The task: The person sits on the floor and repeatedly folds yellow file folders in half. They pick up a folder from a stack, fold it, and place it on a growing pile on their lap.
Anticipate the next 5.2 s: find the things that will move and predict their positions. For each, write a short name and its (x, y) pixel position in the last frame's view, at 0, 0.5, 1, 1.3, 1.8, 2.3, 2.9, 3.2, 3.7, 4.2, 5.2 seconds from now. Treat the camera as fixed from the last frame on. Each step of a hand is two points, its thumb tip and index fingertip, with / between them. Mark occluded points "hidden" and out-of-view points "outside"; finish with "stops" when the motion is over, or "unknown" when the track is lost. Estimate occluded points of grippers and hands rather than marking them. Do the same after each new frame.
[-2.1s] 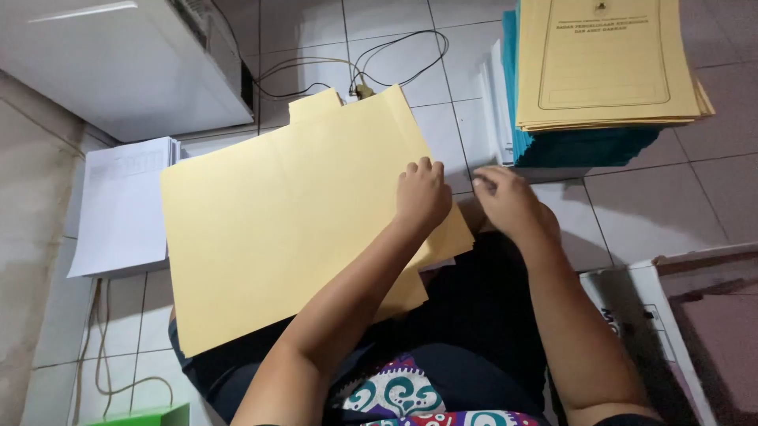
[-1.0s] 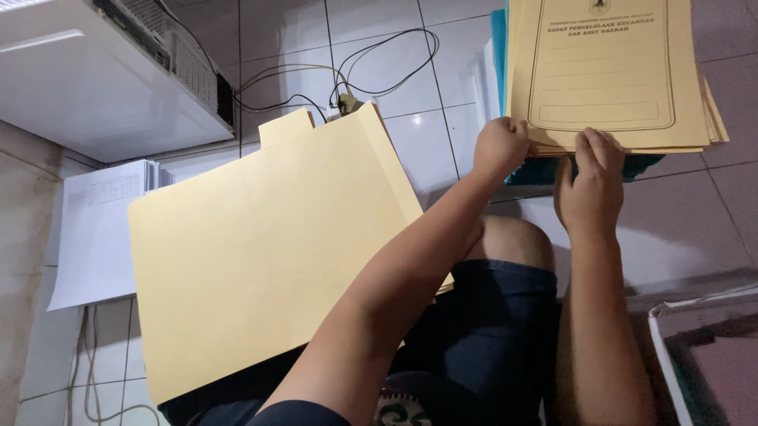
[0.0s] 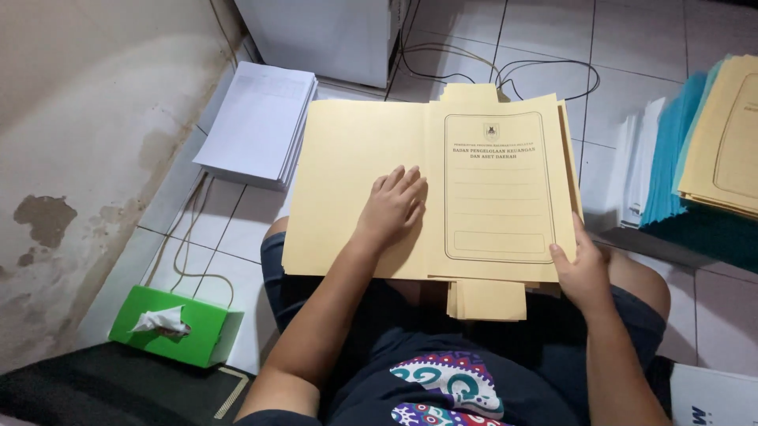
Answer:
yellow printed file folder: (497, 189) (493, 190) (496, 189) (493, 189) (489, 188) (497, 173) (426, 186) (437, 194) (431, 185) (431, 186) (439, 189)
left hand: (420, 206)/(425, 181) (432, 223)/(430, 187) (432, 226)/(430, 191) (432, 226)/(429, 189) (432, 226)/(429, 191) (422, 214)/(432, 187) (288, 199)/(308, 169) (407, 159)/(405, 133) (408, 154)/(408, 129) (403, 155)/(404, 127) (415, 154)/(402, 131)
right hand: (553, 244)/(573, 210) (556, 245)/(573, 213) (559, 246)/(575, 217) (549, 249)/(555, 229) (554, 229)/(571, 222) (581, 195)/(545, 187) (423, 232)/(429, 200) (424, 231)/(428, 201) (417, 163)/(421, 137) (413, 206)/(424, 175) (440, 196)/(440, 168)

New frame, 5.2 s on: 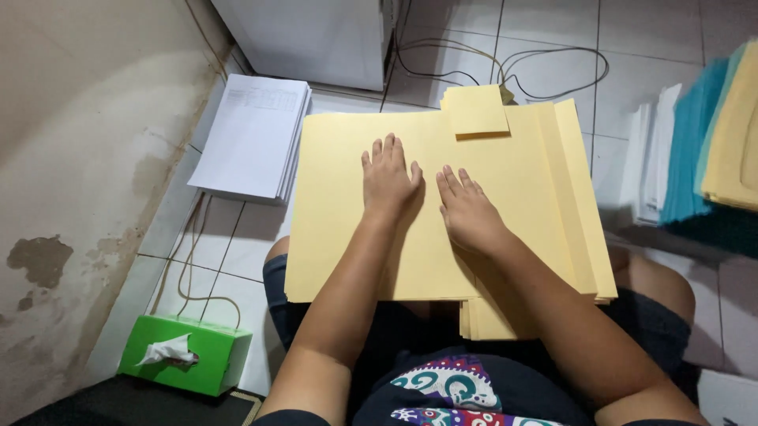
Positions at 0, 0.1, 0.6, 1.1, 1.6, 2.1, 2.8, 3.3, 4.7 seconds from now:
left hand: (414, 167)/(399, 142) (413, 165)/(397, 141) (429, 165)/(403, 142) (431, 169)/(417, 141) (469, 176)/(455, 147) (471, 174)/(456, 144) (478, 182)/(455, 148) (466, 169)/(456, 141) (458, 170)/(447, 143)
right hand: (442, 209)/(440, 178) (468, 236)/(461, 206) (472, 279)/(468, 275) (466, 261)/(477, 225) (534, 228)/(564, 205) (536, 130)/(544, 107) (542, 204)/(554, 173) (505, 138)/(525, 115) (522, 189)/(550, 163)

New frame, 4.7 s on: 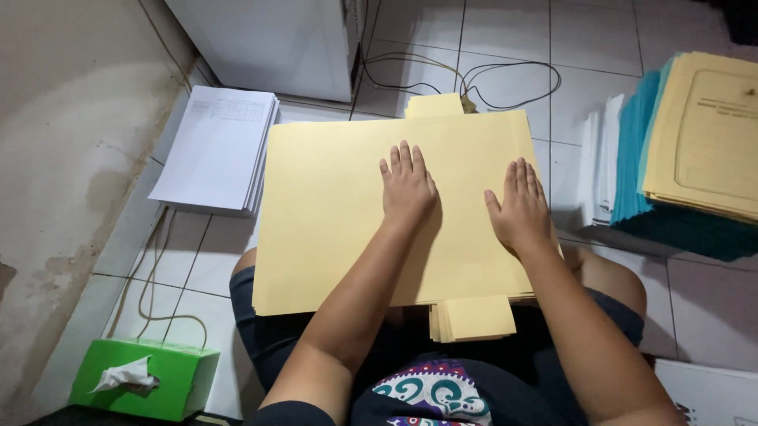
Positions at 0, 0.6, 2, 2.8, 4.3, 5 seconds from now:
yellow printed file folder: (399, 213) (395, 213) (333, 210) stops
yellow printed file folder: (711, 133) (711, 133) (711, 133) (738, 147) (473, 207) (474, 205)
left hand: (427, 175)/(415, 149) (417, 194)/(401, 169) (644, 199)/(650, 185) (658, 177)/(650, 171) (405, 248)/(401, 217) (413, 258)/(406, 220)
right hand: (487, 192)/(512, 167) (489, 192)/(513, 167) (722, 217)/(730, 200) (677, 236)/(720, 211) (524, 250)/(527, 212) (527, 251)/(533, 216)

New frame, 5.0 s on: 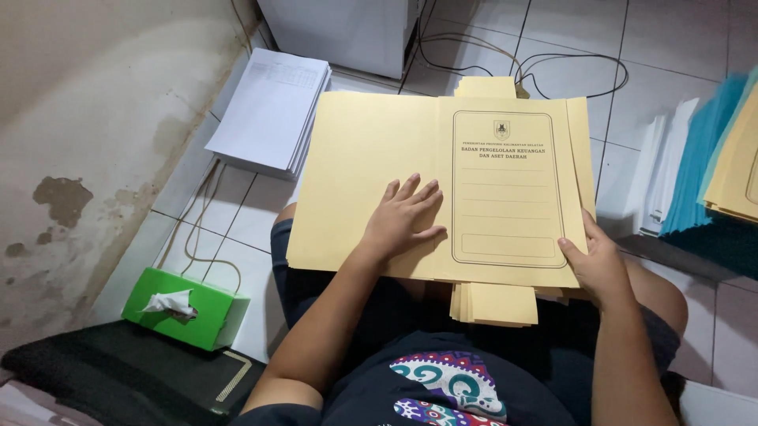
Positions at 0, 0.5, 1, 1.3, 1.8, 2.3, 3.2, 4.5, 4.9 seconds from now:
yellow printed file folder: (512, 192) (512, 190) (509, 189) (508, 190) (507, 167) (440, 182) (443, 187) stops
left hand: (443, 231)/(441, 193) (443, 233)/(442, 194) (444, 234)/(440, 194) (443, 234)/(439, 197) (437, 218)/(440, 192) (248, 154)/(283, 132) (420, 150)/(423, 124) (417, 152)/(422, 124) (423, 145)/(420, 122)
right hand: (561, 239)/(573, 206) (574, 238)/(586, 217) (575, 238)/(588, 218) (574, 236)/(587, 214) (529, 210)/(509, 194) (417, 246)/(429, 205) (426, 165)/(437, 136) (424, 185)/(436, 154) (455, 232)/(463, 211)

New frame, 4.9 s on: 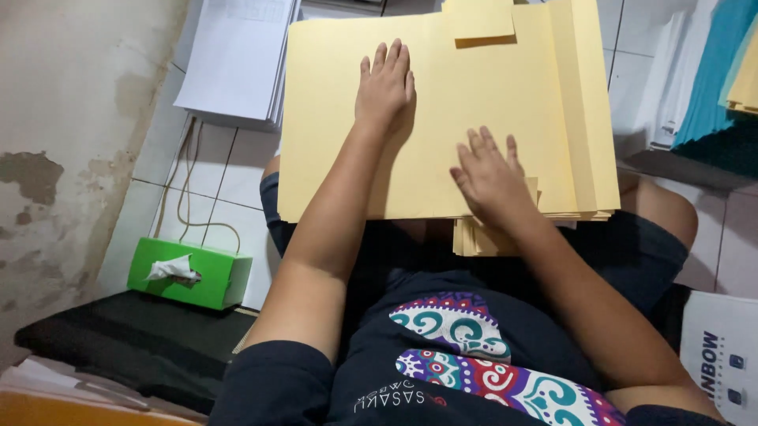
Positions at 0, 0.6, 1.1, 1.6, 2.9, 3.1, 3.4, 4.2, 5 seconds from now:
yellow printed file folder: (441, 116) (443, 108) (444, 113) (437, 117) (429, 115) (429, 116) (426, 121) (436, 119) (445, 119)
left hand: (410, 74)/(405, 47) (438, 82)/(431, 50) (447, 92)/(440, 58) (449, 91)/(443, 58) (447, 86)/(432, 51) (446, 89)/(431, 53) (448, 90)/(432, 53) (441, 87)/(431, 54) (484, 61)/(478, 29)
right hand: (451, 168)/(459, 144) (463, 185)/(471, 184) (473, 162)/(502, 127) (534, 118)/(557, 86) (566, 126)/(577, 93) (565, 173)/(577, 137) (557, 110)/(570, 79) (454, 57)/(472, 26) (527, 113)/(570, 90)

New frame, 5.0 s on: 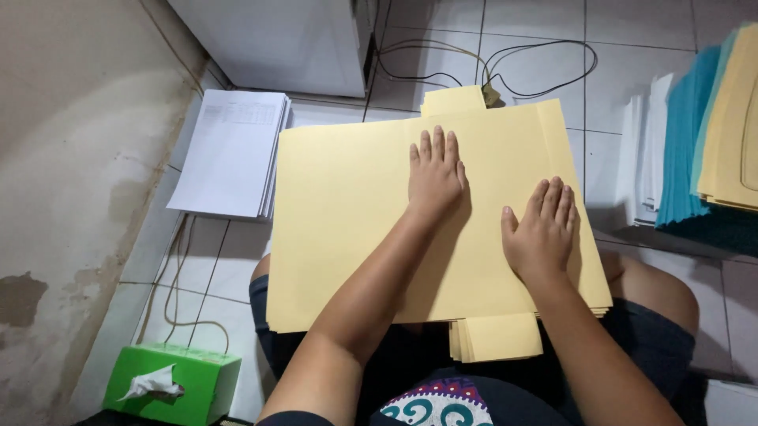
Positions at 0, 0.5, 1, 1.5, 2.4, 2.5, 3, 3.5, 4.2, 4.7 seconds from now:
yellow printed file folder: (429, 219) (418, 226) (417, 208) (425, 211) (396, 214) (392, 218) (360, 208) stops
yellow printed file folder: (733, 124) (733, 124) (733, 124) (733, 124) (733, 124) (733, 124) (733, 124) outside (697, 205) (493, 196)
left hand: (461, 163)/(452, 135) (478, 127)/(462, 122) (472, 164)/(467, 135) (470, 165)/(467, 136) (552, 213)/(559, 181) (566, 212)/(573, 187) (712, 210)/(725, 185) (732, 199)/(720, 186) (612, 249)/(612, 242) (399, 220)/(400, 205)
right hand: (507, 210)/(545, 186) (503, 212)/(544, 188) (452, 291)/(476, 242) (473, 353)/(458, 274) (559, 268)/(540, 260) (628, 250)/(617, 239) (733, 239)/outside (740, 239)/outside (719, 272)/(704, 254) (556, 238)/(569, 206)

